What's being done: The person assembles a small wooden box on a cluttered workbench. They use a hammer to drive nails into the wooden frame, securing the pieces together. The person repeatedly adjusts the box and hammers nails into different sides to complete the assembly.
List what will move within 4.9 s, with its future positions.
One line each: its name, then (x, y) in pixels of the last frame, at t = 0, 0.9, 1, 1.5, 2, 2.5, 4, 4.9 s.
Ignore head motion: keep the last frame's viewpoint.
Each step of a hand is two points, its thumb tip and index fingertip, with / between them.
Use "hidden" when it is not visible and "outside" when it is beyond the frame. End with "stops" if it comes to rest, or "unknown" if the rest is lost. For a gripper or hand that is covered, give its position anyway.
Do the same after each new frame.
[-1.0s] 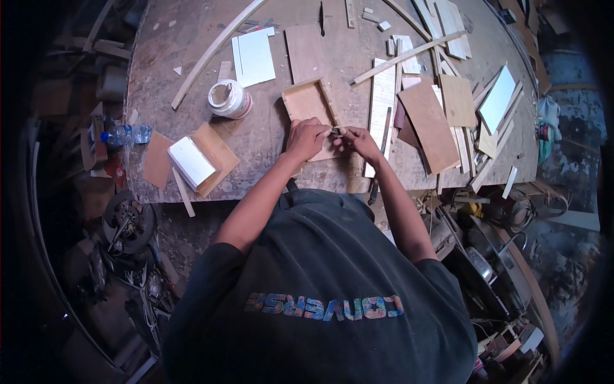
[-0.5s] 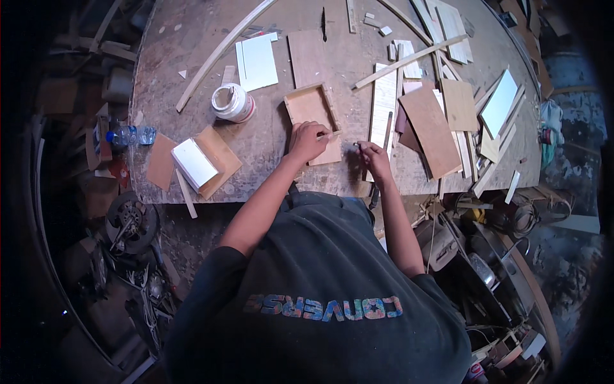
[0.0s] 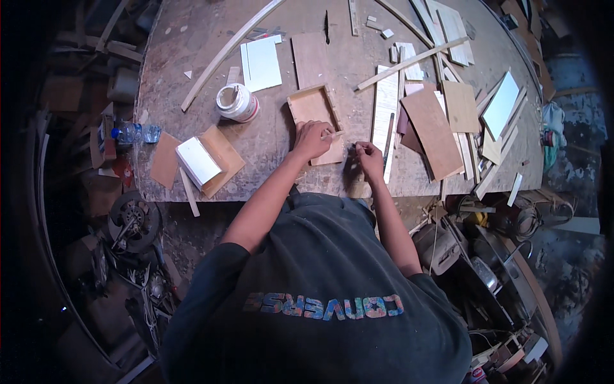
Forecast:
small open wooden box: (317, 124) (314, 143) stops
small dark metal tool: (356, 146) (353, 140) (352, 139) (345, 135) (341, 136) (348, 138) stops
left hand: (332, 137)/(331, 135) (342, 140)/(335, 131) (344, 149)/(340, 134) (340, 148)/(340, 135) (341, 150)/(340, 144) (341, 150)/(342, 143) (343, 148)/(342, 144) (340, 149)/(343, 137)

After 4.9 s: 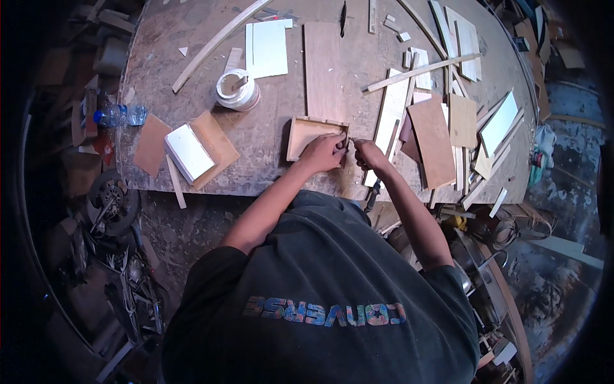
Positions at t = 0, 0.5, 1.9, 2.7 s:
small open wooden box: (318, 141) (317, 141) (331, 143) (332, 147)
small dark metal tool: (353, 141) (350, 138) (347, 126) (330, 128)
left hand: (340, 150)/(345, 137) (341, 150)/(342, 144) (318, 117)/(317, 111) (315, 130)/(319, 121)
right hand: (354, 138)/(357, 150) (351, 138)/(359, 144) (348, 131)/(348, 131) (326, 134)/(333, 135)

